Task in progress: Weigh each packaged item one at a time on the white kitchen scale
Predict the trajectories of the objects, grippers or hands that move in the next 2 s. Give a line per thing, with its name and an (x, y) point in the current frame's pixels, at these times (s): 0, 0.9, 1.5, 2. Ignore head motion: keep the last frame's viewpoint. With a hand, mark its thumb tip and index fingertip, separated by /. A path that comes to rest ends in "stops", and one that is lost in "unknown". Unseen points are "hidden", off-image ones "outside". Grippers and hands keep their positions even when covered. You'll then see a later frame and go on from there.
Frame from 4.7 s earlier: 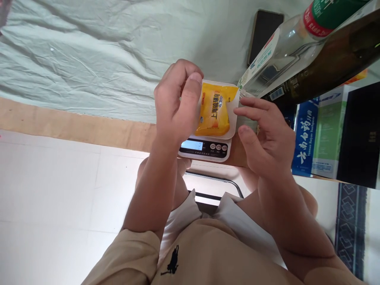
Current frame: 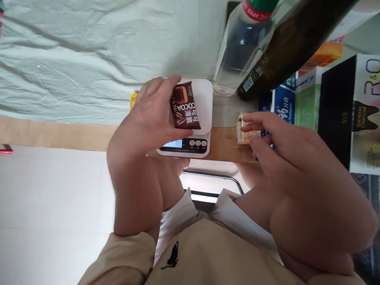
brown cocoa snack packet: (185, 105) (173, 116) (181, 115) (183, 100)
left hand: (186, 134)/(183, 78) (154, 85)/(156, 91) (166, 97)/(167, 100) (181, 107)/(187, 97)

